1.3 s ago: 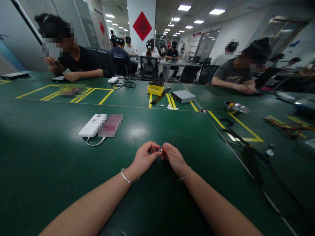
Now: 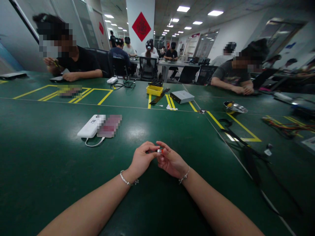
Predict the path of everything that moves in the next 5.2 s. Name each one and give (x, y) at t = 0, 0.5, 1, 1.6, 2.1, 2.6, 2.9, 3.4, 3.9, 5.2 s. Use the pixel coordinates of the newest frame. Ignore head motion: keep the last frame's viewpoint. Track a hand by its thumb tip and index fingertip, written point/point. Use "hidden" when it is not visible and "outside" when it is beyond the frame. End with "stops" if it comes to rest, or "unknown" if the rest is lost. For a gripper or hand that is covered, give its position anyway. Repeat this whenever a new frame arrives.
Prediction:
small orange plastic cap: (162, 151) (161, 149) hidden hidden (219, 148) hidden hidden hidden hidden hidden
small silver and black component: (159, 151) (159, 149) hidden hidden (221, 146) hidden hidden hidden hidden (154, 144)
left hand: (159, 153)/(159, 151) (157, 151)/(160, 147) (151, 148)/(154, 141) (154, 153)/(157, 146) (156, 154)/(160, 149) (156, 155)/(160, 149) (156, 155)/(160, 149) (156, 155)/(159, 149) (156, 156)/(159, 149) (156, 148)/(156, 143)
right hand: (163, 150)/(158, 144) (163, 148)/(158, 150) (201, 137)/(204, 136) (197, 139)/(201, 133) (177, 146)/(172, 139) (217, 148)/(214, 143) (218, 147)/(219, 146) (219, 144)/(219, 145) (218, 144)/(217, 144) (193, 140)/(192, 140)

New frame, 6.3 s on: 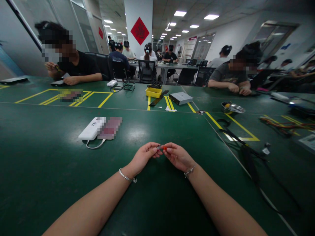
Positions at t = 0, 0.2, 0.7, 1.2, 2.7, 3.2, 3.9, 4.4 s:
small orange plastic cap: (165, 149) (165, 149) (164, 149) (164, 150) (161, 147) (159, 146) (158, 147) hidden
left hand: (158, 149)/(160, 147) (157, 147)/(158, 146) (160, 152)/(159, 148) (160, 153)/(158, 149) (157, 152)/(157, 151) (155, 151)/(155, 151) (155, 151)/(154, 152) (153, 151)/(154, 147)
right hand: (167, 150)/(166, 147) (166, 150)/(167, 147) (166, 150)/(166, 147) (166, 146)/(165, 147) (161, 148)/(161, 148) (163, 145)/(158, 145) (160, 149)/(157, 146) (201, 139)/(199, 138)

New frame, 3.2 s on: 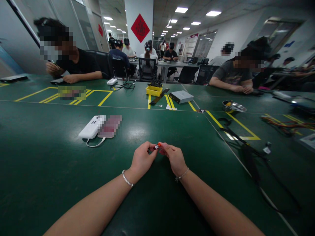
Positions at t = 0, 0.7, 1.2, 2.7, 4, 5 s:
small orange plastic cap: (159, 144) (158, 146) hidden hidden (218, 148) (169, 144)
right hand: (163, 144)/(158, 144) (160, 148)/(157, 144) (202, 137)/(199, 136) (217, 145)/(215, 139) (162, 151)/(155, 145) (172, 144)/(172, 142)

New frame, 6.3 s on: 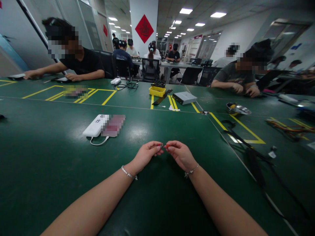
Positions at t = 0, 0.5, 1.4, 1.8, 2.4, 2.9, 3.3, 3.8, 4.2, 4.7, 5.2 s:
small orange plastic cap: (167, 147) (168, 147) (167, 147) (168, 147) (167, 148) (166, 147) (163, 145) (187, 148) (205, 149) (227, 151) (227, 151)
small silver and black component: (162, 146) (161, 146) (162, 148) (162, 148) (162, 148) (162, 149) (159, 147) (203, 139) (212, 143) (225, 148) hidden
left hand: (161, 147)/(163, 146) (159, 145)/(161, 144) (162, 151)/(161, 148) (163, 151)/(162, 148) (163, 151)/(162, 148) (162, 151)/(161, 149) (160, 149)/(159, 148) (161, 152)/(160, 144) (159, 153)/(161, 146) stops
right hand: (168, 148)/(170, 145) (166, 150)/(168, 146) (166, 151)/(166, 146) (167, 148)/(166, 146) (165, 151)/(166, 147) (165, 149)/(164, 144) (163, 150)/(160, 143) (203, 138)/(201, 138) unknown

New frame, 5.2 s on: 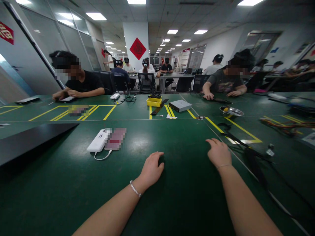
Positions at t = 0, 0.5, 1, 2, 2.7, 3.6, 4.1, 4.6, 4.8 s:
small orange plastic cap: (221, 154) (221, 154) (221, 154) (221, 154) hidden (165, 149) (164, 152) stops
left hand: (162, 164)/(164, 154) (162, 164)/(166, 157) (163, 165)/(166, 157) (163, 157)/(165, 156) (157, 151)/(160, 153) (160, 156)/(159, 150) (161, 157)/(161, 152) (158, 151)/(160, 153) (160, 155)/(160, 151)
right hand: (212, 149)/(206, 141) (219, 150)/(217, 148) (220, 151)/(218, 149) (165, 159)/(162, 157) (219, 151)/(220, 151) (168, 147)/(167, 149) (167, 151)/(164, 151) stops

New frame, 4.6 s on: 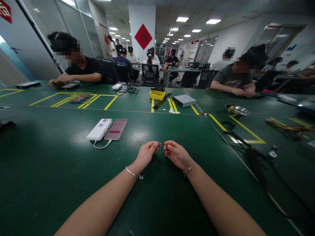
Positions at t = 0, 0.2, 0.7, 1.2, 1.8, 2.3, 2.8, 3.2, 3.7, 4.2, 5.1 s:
small orange plastic cap: (165, 146) (165, 145) (165, 147) (162, 145) (161, 146) (184, 147) (205, 148) (220, 148) stops
small silver and black component: (159, 144) (159, 145) (161, 148) (160, 147) (160, 147) (184, 148) (207, 148) (223, 148) hidden hidden hidden
left hand: (158, 144)/(161, 146) (160, 147)/(161, 144) (160, 151)/(159, 147) (161, 149)/(159, 147) (161, 151)/(160, 147) (158, 147)/(158, 142) (160, 148)/(161, 145) (161, 151)/(165, 144) (163, 154)/(166, 149) (163, 155)/(166, 149) (162, 153)/(163, 148)
right hand: (168, 146)/(167, 144) (168, 145)/(166, 144) (166, 146)/(166, 145) (164, 144)/(162, 143) (164, 146)/(162, 143) (221, 145)/(219, 144) (214, 141)/(211, 138) (163, 152)/(159, 146) (215, 143)/(220, 141) (220, 148)/(220, 148) (162, 148)/(162, 148)

